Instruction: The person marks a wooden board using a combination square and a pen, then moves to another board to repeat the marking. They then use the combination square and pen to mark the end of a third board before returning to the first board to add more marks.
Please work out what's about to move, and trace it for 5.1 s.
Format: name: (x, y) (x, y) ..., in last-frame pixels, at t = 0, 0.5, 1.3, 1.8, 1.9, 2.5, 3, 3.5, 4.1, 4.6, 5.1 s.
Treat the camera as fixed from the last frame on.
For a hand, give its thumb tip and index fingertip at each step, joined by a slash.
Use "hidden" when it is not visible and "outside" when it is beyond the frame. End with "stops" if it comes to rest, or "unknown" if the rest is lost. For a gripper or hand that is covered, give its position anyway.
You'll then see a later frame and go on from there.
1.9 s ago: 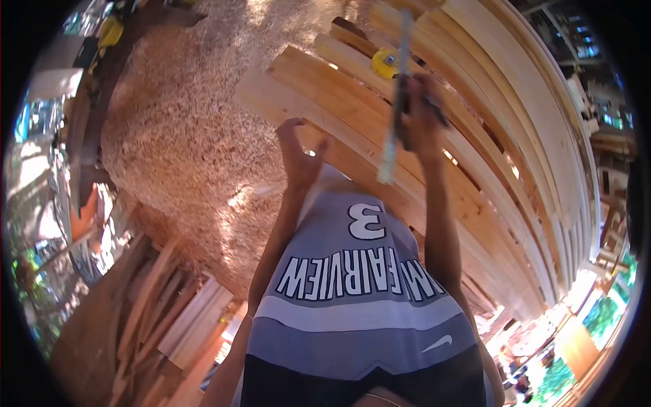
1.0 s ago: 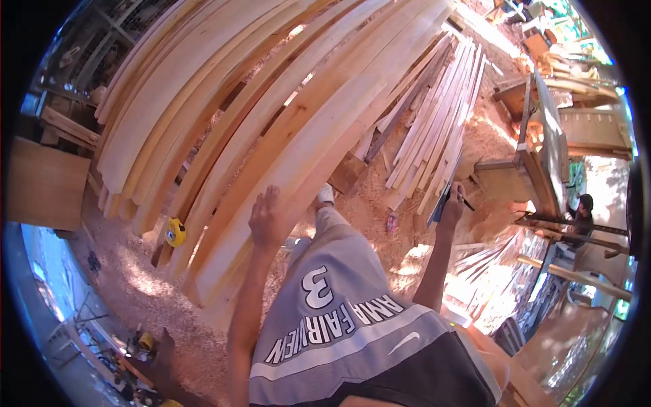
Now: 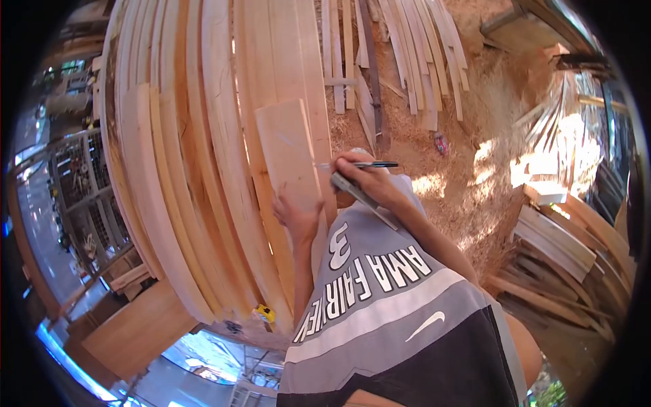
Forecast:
metal combination square: (358, 195) (316, 168) (321, 136) (320, 134) (320, 134) (319, 134) (319, 134) (313, 136) (318, 138) stops
pen with black cap: (364, 165) (375, 161) (378, 123) (380, 119) (381, 120) (383, 120) (384, 120) (299, 111) (294, 112) (339, 86) (273, 112)
short wooden board with a dark bark edge: (297, 193) (302, 216) stops
left hand: (320, 199)/(284, 184) (271, 148)/(269, 150) (319, 143)/(270, 132) (317, 139)/(269, 130) (316, 139)/(269, 131) (316, 139)/(270, 131) stops
right hand: (340, 160)/(335, 173) (351, 165)/(348, 169) (354, 125)/(351, 128) (353, 120)/(351, 126) (353, 121)/(352, 127) (352, 122)/(352, 126) (353, 120)/(354, 126) (281, 111)/(278, 107) (286, 119)/(287, 117) (320, 106)/(322, 104) (266, 121)/(265, 116)

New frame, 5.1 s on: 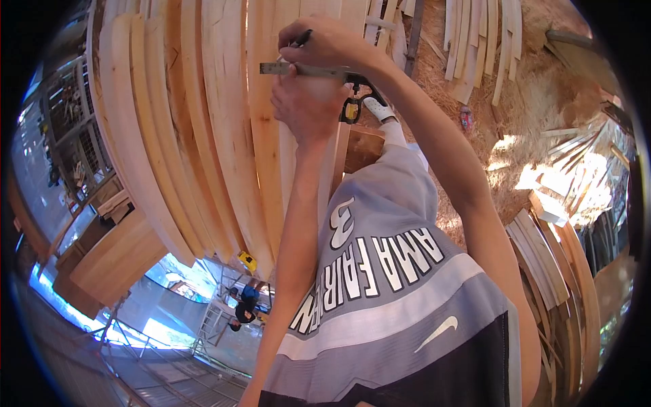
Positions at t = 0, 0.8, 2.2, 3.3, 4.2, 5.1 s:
metal combination square: (351, 82) (339, 78) (322, 284) (323, 257) (322, 256) (323, 262)
pen with black cap: (298, 43) (378, 79) (315, 299) (276, 260) (276, 260) (269, 291)
left hand: (348, 90)/(292, 69) (337, 86)/(282, 67) (331, 269)/(322, 277) (316, 265)/(319, 261) stops
right hand: (286, 53)/(286, 45) (362, 79)/(364, 74) (317, 299)/(317, 292) (283, 266)/(282, 259) (284, 261)/(279, 259) (268, 295)/(269, 291)

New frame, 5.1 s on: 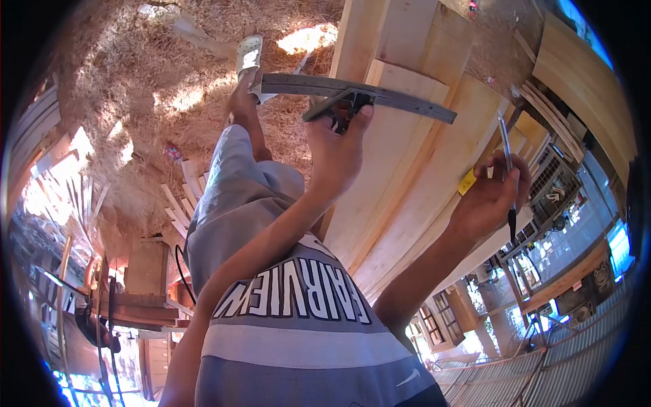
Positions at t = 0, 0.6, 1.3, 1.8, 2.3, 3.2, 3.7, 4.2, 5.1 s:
metal combination square: (352, 96) (348, 95) (350, 95) (349, 94) (349, 95) (351, 94) (353, 93) (354, 93) (384, 318)
pen with black cap: (508, 175) (451, 122) (444, 110) (448, 114) (460, 121) (489, 134) (451, 110) (490, 134) (398, 324)
left hand: (366, 109)/(360, 114) (369, 106)/(358, 118) (371, 109)/(365, 113) (370, 108)/(364, 113) (371, 110)/(363, 114) (371, 108)/(364, 111) (372, 109)/(365, 111) (371, 108)/(365, 108) (379, 313)/(396, 313)
right hand: (519, 175)/(514, 158) (447, 111)/(440, 105) (438, 100)/(430, 95) (437, 101)/(431, 94) (443, 108)/(440, 102) (475, 120)/(472, 116) (431, 97)/(426, 89) (475, 122)/(471, 117) (421, 316)/(414, 300)

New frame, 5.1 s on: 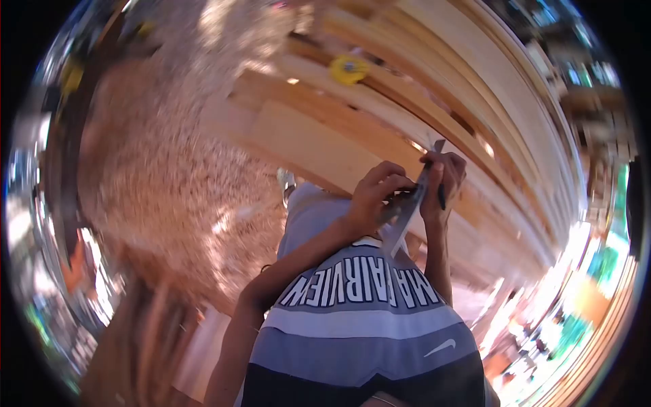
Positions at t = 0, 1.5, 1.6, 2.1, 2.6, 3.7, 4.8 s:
metal combination square: (410, 201) (481, 256) (474, 248) (474, 246) (444, 290) (466, 231) (470, 207)
pen with black cap: (440, 191) (490, 260) (484, 256) (482, 262) (445, 306) (487, 291) (454, 264)
short wooden board with a dark bark edge: (344, 165) (408, 194) (403, 189) (385, 181) (378, 182) (412, 198) (412, 198)
left hand: (406, 202)/(410, 187) (229, 102)/(222, 98) (235, 104)/(228, 98) (395, 171)/(410, 139) (365, 184)/(381, 164) (480, 220)/(472, 228) (462, 204)/(463, 195)
right hand: (436, 161)/(427, 160) (496, 249)/(488, 247) (487, 245)/(480, 244) (487, 249)/(484, 241) (456, 295)/(452, 287) (490, 278)/(498, 276) (469, 251)/(476, 256)

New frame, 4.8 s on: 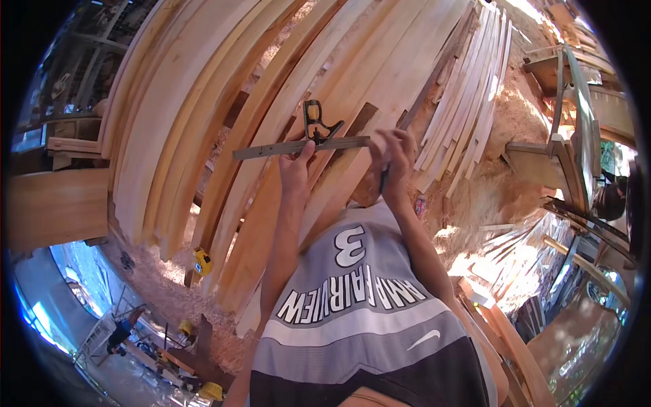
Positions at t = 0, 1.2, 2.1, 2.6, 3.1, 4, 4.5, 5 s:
metal combination square: (313, 137) (339, 129) (342, 119) stops
pen with black cap: (384, 173) (401, 149) (406, 138) (405, 136) (405, 138) (419, 140) (398, 137) (386, 134)
left hand: (313, 143)/(305, 133) (340, 141)/(331, 129) (343, 124)/(335, 120) (343, 127)/(336, 121) (343, 125)/(334, 122) (342, 124)/(335, 122) (345, 125)/(341, 121) (344, 124)/(341, 122)
right hand: (373, 143)/(382, 130) (384, 127)/(380, 130) (389, 118)/(382, 117) (388, 119)/(381, 119) (388, 119)/(381, 118) (407, 124)/(406, 121) (379, 136)/(382, 130) (368, 132)/(370, 126)

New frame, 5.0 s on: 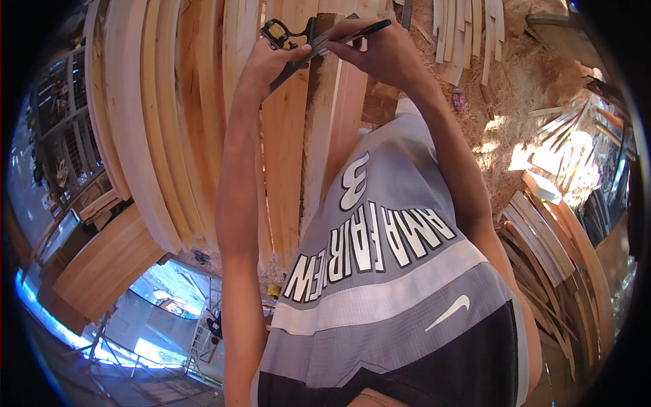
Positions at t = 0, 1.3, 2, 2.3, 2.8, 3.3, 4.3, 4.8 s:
pen with black cap: (354, 36) (406, 26) (406, 24) (395, 25) (390, 31) (408, 30) (380, 41) (371, 44)
right hand: (328, 45)/(329, 37) (375, 28)/(378, 22) (376, 27)/(380, 24) (369, 28)/(373, 23) (360, 37)/(365, 27) (382, 26)/(383, 22) (351, 44)/(351, 36) (342, 49)/(341, 39)

